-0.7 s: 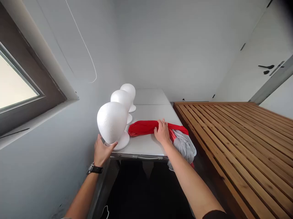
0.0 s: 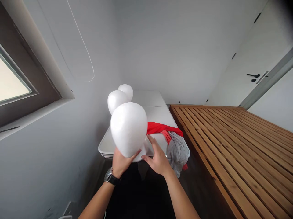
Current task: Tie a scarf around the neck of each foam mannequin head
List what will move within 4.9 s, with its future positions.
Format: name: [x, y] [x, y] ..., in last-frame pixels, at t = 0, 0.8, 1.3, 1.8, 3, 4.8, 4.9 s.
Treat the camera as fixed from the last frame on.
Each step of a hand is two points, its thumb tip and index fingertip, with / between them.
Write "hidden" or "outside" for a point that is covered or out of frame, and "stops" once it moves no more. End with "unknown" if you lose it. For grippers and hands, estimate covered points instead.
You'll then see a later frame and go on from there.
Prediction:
white foam mannequin head: [129, 131] [149, 128] stops
bright red scarf: [160, 128] [160, 128] [172, 128] hidden [212, 110] [195, 93] [183, 89]
left hand: [138, 151]/[131, 141] [132, 133]/[131, 127] [137, 119]/[135, 120] unknown
right hand: [143, 153]/[148, 136] [149, 146]/[155, 134] [164, 147]/[171, 136] [170, 146]/[172, 138] [211, 61]/[211, 67] [203, 94]/[204, 103] [187, 95]/[187, 98]

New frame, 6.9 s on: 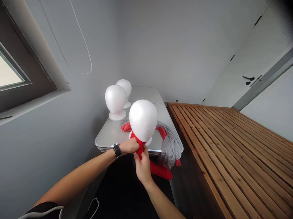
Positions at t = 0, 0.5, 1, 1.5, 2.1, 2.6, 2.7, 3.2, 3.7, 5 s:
white foam mannequin head: [143, 121] [143, 121] [143, 121] [143, 121] [143, 121] [136, 123] [136, 123] [137, 120] [175, 80] [195, 57]
bright red scarf: [141, 148] [142, 148] [140, 146] [138, 146] [134, 143] [133, 153] [132, 155] [144, 159] [143, 118] [166, 88]
left hand: [140, 149]/[139, 149] [128, 137]/[129, 135] unknown
right hand: [135, 151]/[134, 146] [148, 151]/[146, 152] [149, 151]/[146, 153] [149, 152]/[146, 153] [149, 152]/[146, 153] [139, 140]/[154, 126] [136, 136]/[154, 119] [134, 132]/[154, 114] [169, 84]/[188, 79] [183, 70]/[213, 49]

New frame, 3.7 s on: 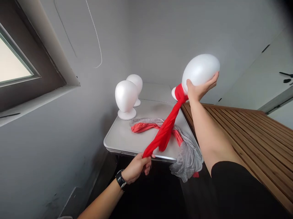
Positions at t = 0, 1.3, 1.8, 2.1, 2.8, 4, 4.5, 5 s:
white foam mannequin head: [199, 74] [240, 42] [186, 88] [183, 89] stops
white foam mannequin head: [126, 97] [126, 97] [126, 97] [126, 97] hidden [165, 127] stops
bright red scarf: [168, 125] [188, 85] [166, 98] stops
light gray scarf: [185, 152] [185, 152] [185, 152] [185, 152] [185, 152] [185, 152] [187, 146] [186, 148]
left hand: [152, 158]/[153, 157] [160, 95]/[158, 95] [163, 115]/[162, 106] [154, 120]/[155, 115] unknown
right hand: [191, 80]/[218, 73] [217, 61]/[278, 27] [179, 92]/[195, 85] [175, 93]/[191, 86] [184, 154]/[192, 143] [160, 151]/[165, 139] [165, 151]/[171, 139] [227, 127]/[215, 119]

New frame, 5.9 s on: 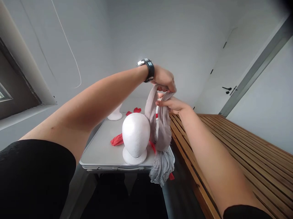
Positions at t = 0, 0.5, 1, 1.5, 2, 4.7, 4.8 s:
white foam mannequin head: [136, 137] [136, 137] [136, 137] [136, 137] [131, 138] [122, 139] [122, 139]
light gray scarf: [163, 131] [170, 132] [152, 157] [139, 161] [139, 162] [128, 169] [127, 163]
left hand: [175, 85]/[173, 85] [138, 64]/[136, 67] [114, 128]/[117, 133] [122, 159]/[124, 163] [124, 164]/[121, 162] [123, 156]/[126, 152] [123, 154]/[125, 153]
right hand: [153, 103]/[151, 99] [161, 104]/[161, 106] [149, 147]/[150, 142] [136, 161]/[143, 153] [136, 163]/[143, 151] [136, 177]/[136, 178] [137, 177]/[136, 177]

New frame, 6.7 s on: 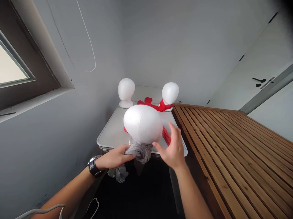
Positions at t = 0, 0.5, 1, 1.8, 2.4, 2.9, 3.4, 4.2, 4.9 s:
white foam mannequin head: [143, 125] [137, 126] [137, 125] [193, 101] [172, 101] stops
white foam mannequin head: [126, 91] [126, 91] [126, 91] [126, 91] [126, 91] [127, 90] [126, 89] [157, 122] [156, 121]
light gray scarf: [139, 152] [154, 162] [155, 141] [156, 114] [172, 117] stops
coral red scarf: [167, 136] [167, 136] [167, 136] [167, 136] [167, 136] [167, 136] [167, 136] [167, 136] [135, 116]
left hand: [137, 156]/[135, 158] [167, 205]/[159, 196] unknown
right hand: [154, 143]/[168, 124] [140, 135]/[147, 110] [135, 135]/[148, 110] [184, 105]/[210, 92] [166, 101]/[180, 92] [151, 137]/[151, 133] [152, 137]/[151, 134] [148, 141]/[152, 134] [153, 148]/[167, 136]

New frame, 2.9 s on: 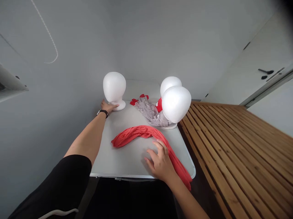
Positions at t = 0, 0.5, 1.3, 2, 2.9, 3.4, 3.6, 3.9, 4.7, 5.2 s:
white foam mannequin head: [114, 89] [113, 88] [155, 143] [154, 145] [158, 195] stops
coral red scarf: [151, 132] [151, 132] [151, 132] [129, 128] [191, 101] [174, 112] [170, 140] [160, 166] [129, 168] [134, 169]
left hand: [118, 106]/[106, 101] [121, 103]/[115, 100] [145, 172]/[146, 159] [116, 128]/[117, 131] [275, 36]/[265, 43] [140, 83]/[137, 79] [125, 105]/[121, 103] [117, 118]/[116, 119] unknown
right hand: [148, 157]/[147, 151] [148, 156]/[147, 152] [143, 167]/[149, 154] [150, 177]/[170, 159] [215, 84]/[199, 70] [185, 133]/[186, 131] [169, 146]/[168, 140] [159, 146]/[160, 143] [129, 184]/[131, 170] [125, 184]/[125, 176]

